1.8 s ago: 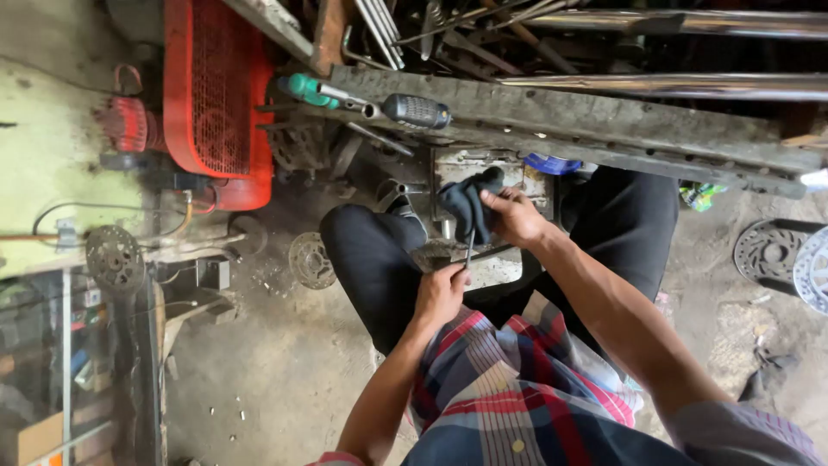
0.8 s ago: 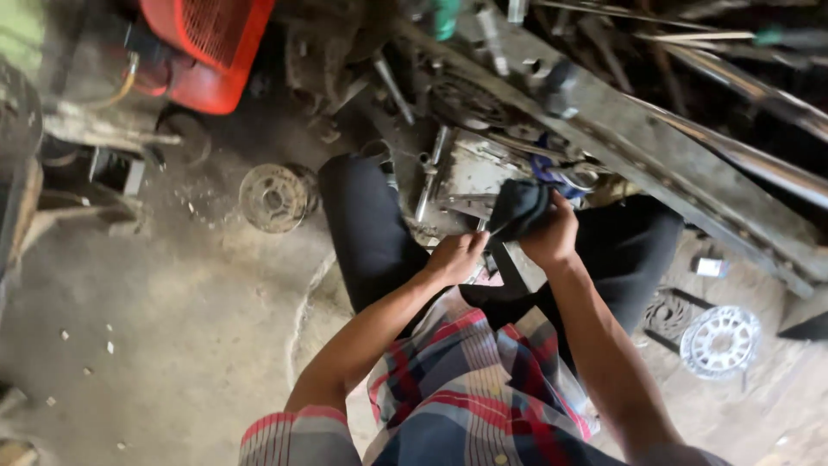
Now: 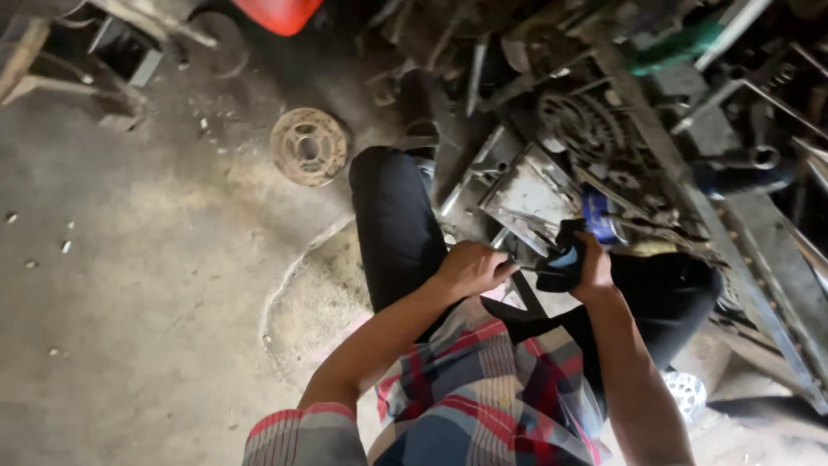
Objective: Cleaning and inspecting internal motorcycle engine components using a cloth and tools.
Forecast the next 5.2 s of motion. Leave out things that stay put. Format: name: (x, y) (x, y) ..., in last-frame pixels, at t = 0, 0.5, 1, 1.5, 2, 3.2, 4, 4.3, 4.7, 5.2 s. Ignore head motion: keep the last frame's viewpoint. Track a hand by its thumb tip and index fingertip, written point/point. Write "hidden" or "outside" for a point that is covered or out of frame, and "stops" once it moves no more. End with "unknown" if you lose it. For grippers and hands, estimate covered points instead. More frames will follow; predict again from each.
dark cloth rag: (563, 256) (541, 248) (562, 247) (510, 245) (519, 254) (555, 248) (564, 242) (561, 235) (575, 238) (577, 232)
metal L-shaped hex key: (530, 269) (497, 256) (499, 228) (484, 240) (507, 248) (528, 242) (531, 236) (525, 253) (501, 230) (513, 227)
left hand: (515, 270)/(492, 269) (481, 253)/(473, 258) (469, 223)/(449, 234) (473, 232)/(447, 243) (498, 250)/(478, 245) (501, 247)/(487, 262) (509, 249)/(487, 261) (507, 259)/(494, 278) (492, 241)/(483, 267) (495, 243)/(480, 265)
right hand: (579, 232)/(563, 235) (558, 244)/(553, 239) (577, 264)/(573, 248) (534, 257)/(517, 250) (534, 241)/(523, 237) (591, 226)/(559, 226) (601, 225)/(573, 227) (597, 223)/(571, 236) (618, 232)/(592, 234) (578, 237)/(569, 235)

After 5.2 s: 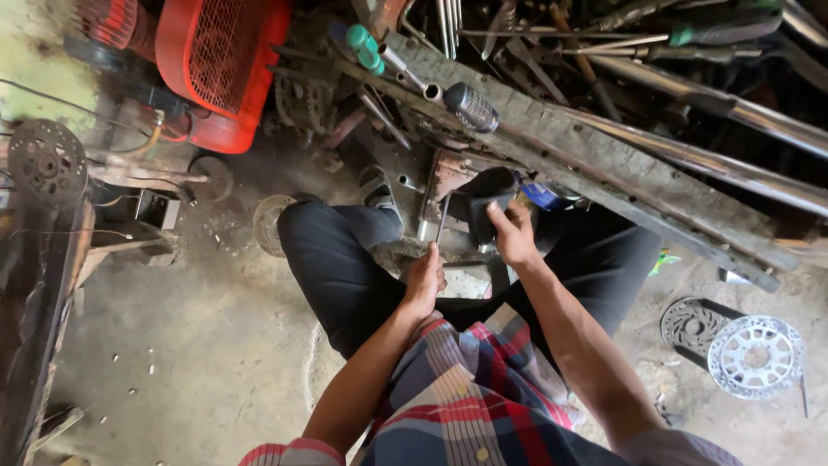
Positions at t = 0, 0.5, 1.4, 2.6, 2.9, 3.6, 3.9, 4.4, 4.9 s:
dark cloth rag: (489, 201) (482, 205) (475, 205) (467, 219) (459, 228) (463, 220) (463, 212) (473, 215) (470, 220)
metal L-shaped hex key: (441, 223) (458, 225) (466, 233) (449, 237) (404, 227) (392, 219) (421, 214) (448, 236) (459, 245)
left hand: (432, 244)/(429, 268) (441, 246)/(437, 272) (457, 252)/(456, 277) (450, 253)/(442, 246) (375, 210)/(381, 214) (341, 202)/(352, 204) (370, 214)/(379, 215) (427, 254)/(434, 257) (445, 261)/(449, 263)
right hand: (492, 205)/(485, 207) (499, 199)/(488, 200) (483, 202)/(481, 202) (463, 221)/(481, 228) (457, 234)/(463, 242) (476, 217)/(465, 222) (476, 207)/(465, 215) (500, 194)/(475, 198) (495, 197)/(473, 200)

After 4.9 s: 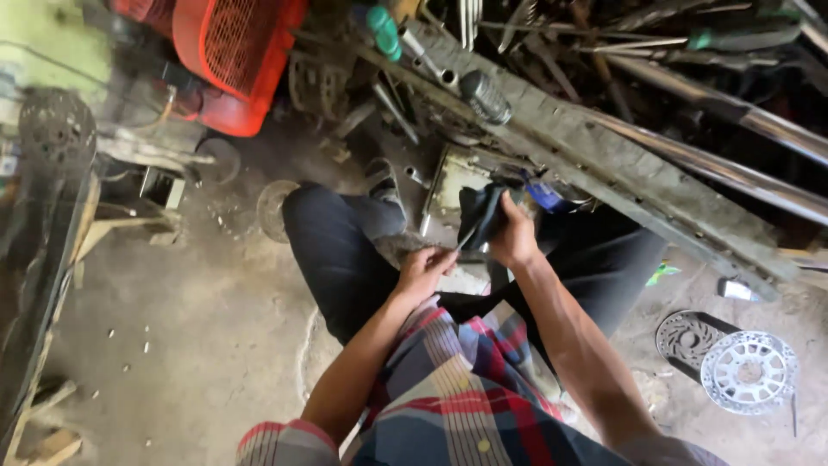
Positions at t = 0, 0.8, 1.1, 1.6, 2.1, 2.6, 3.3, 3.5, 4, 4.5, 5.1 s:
dark cloth rag: (480, 214) (486, 214) (487, 212) (504, 195) (507, 195) (496, 200) (487, 206) (483, 225) (492, 214) (492, 226) (497, 235)
metal L-shaped hex key: (467, 238) (474, 244) (474, 243) (475, 231) (432, 200) (431, 212) (434, 225) (434, 228) (445, 222) (446, 223) (454, 220)
left hand: (452, 253)/(456, 256) (459, 254)/(467, 262) (467, 270)/(464, 262) (460, 274)/(464, 272) (399, 235)/(399, 229) (392, 236)/(392, 228) (393, 242)/(393, 234) (393, 243)/(396, 234) (407, 243)/(408, 233) (406, 239)/(408, 231) (415, 231)/(417, 223)
right hand: (507, 192)/(485, 193) (518, 194)/(493, 194) (508, 196)/(489, 199) (518, 193)/(505, 193) (531, 193)/(513, 196) (506, 209)/(497, 214) (485, 219)/(482, 220) (486, 221)/(482, 233) (496, 206)/(489, 216) (496, 202)/(489, 216) (512, 205)/(495, 227)

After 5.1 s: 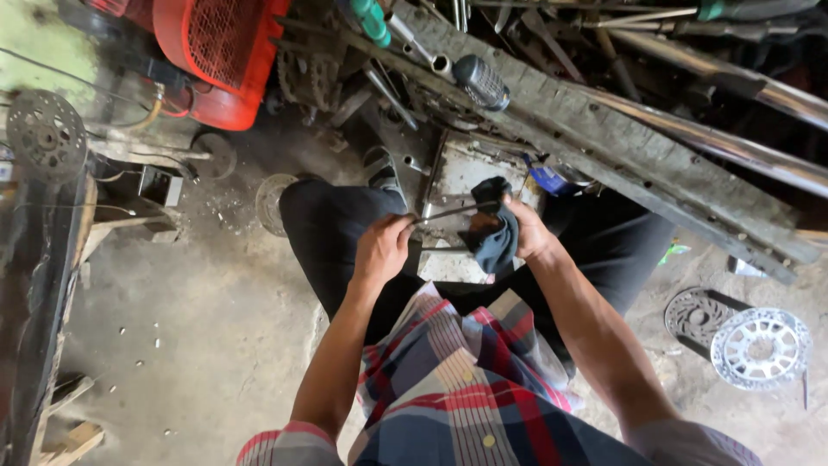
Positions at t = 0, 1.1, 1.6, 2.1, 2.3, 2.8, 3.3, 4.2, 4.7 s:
dark cloth rag: (494, 227) (472, 197) (448, 249) (490, 209) (480, 202) (485, 200) (485, 204) (491, 197) (492, 182)
metal L-shaped hex key: (450, 214) (446, 225) (410, 210) (460, 211) (450, 205) (438, 208) (470, 230) (473, 221) (452, 218)
left hand: (410, 227)/(412, 219) (437, 251)/(434, 230) (399, 166)/(390, 170) (445, 231)/(439, 239) (438, 222)/(437, 233) (410, 209)/(414, 235) (460, 241)/(459, 263) (462, 246)/(459, 253) (433, 236)/(425, 253)
right hand: (509, 196)/(492, 219) (465, 213)/(472, 208) (448, 272)/(451, 256) (492, 199)/(485, 212) (480, 194)/(473, 205) (510, 186)/(494, 199) (497, 196)/(483, 194) (499, 187)/(496, 194) (486, 193)/(498, 196)

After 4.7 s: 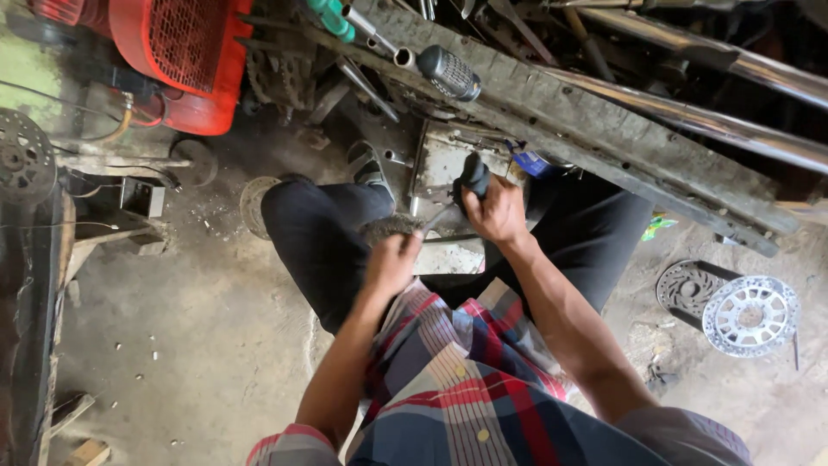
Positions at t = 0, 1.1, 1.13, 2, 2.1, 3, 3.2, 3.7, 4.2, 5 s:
dark cloth rag: (472, 177) (471, 208) (477, 203) (468, 206) (472, 212) (450, 225) (446, 234) (437, 214) (432, 210) (443, 217)
metal L-shaped hex key: (436, 216) (425, 223) (428, 214) (462, 211) (460, 229) (415, 225) (419, 217) (425, 230) (383, 189) (393, 199)
left hand: (418, 236)/(411, 253) (396, 245)/(396, 256) (392, 245)/(393, 256) (442, 236)/(449, 252) (447, 242)/(454, 259) (412, 227)/(407, 214) (409, 216)/(409, 205) (430, 229)/(423, 232) (398, 217)/(406, 233) (355, 182)/(364, 175)
right hand: (467, 189)/(479, 191) (507, 171)/(477, 181) (509, 170)/(480, 178) (484, 188)/(467, 191) (501, 182)/(472, 185) (442, 225)/(446, 234) (436, 237)/(439, 240) (449, 234)/(442, 216) (438, 227)/(437, 217) (439, 233)/(449, 224)

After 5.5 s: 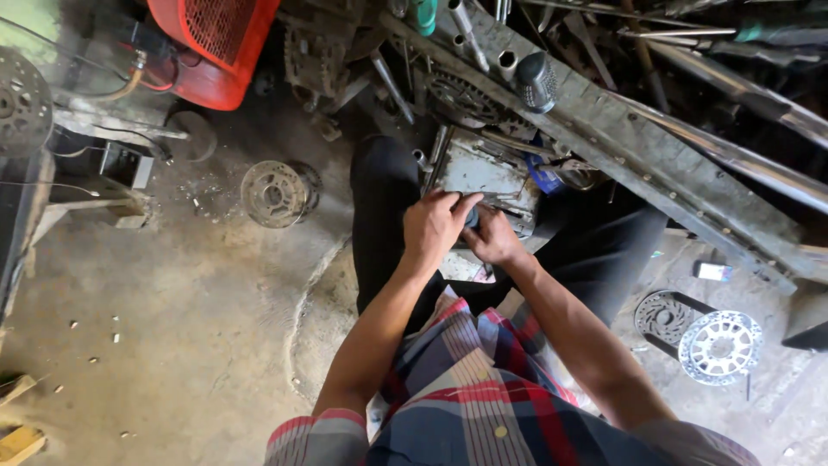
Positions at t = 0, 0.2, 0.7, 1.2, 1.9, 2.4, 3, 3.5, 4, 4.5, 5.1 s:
dark cloth rag: (472, 219) (465, 224) (465, 213) (476, 212) (478, 213) (469, 217) (476, 213) (476, 219) (478, 218) (480, 202) (467, 212)
metal L-shaped hex key: (466, 203) (460, 201) (447, 196) (459, 214) (442, 172) (416, 166) (413, 164) (423, 174) (428, 173) (440, 180) (439, 173)
left hand: (473, 197)/(458, 204) (461, 201)/(459, 194) (448, 198)/(445, 198) (456, 211)/(451, 228) (399, 153)/(404, 172) (437, 176)/(443, 177) (415, 162)/(422, 165) (429, 172)/(435, 176) (433, 174)/(442, 176) (449, 182)/(453, 187) (450, 183)/(450, 186)
right hand: (462, 232)/(465, 215) (455, 235)/(470, 228) (460, 224)/(462, 215) (468, 219)/(469, 211) (472, 217)/(475, 217) (463, 227)/(467, 214) (477, 219)/(473, 219) (468, 225)/(466, 219) (495, 196)/(476, 199) (487, 195)/(476, 199) (485, 203)/(472, 198)

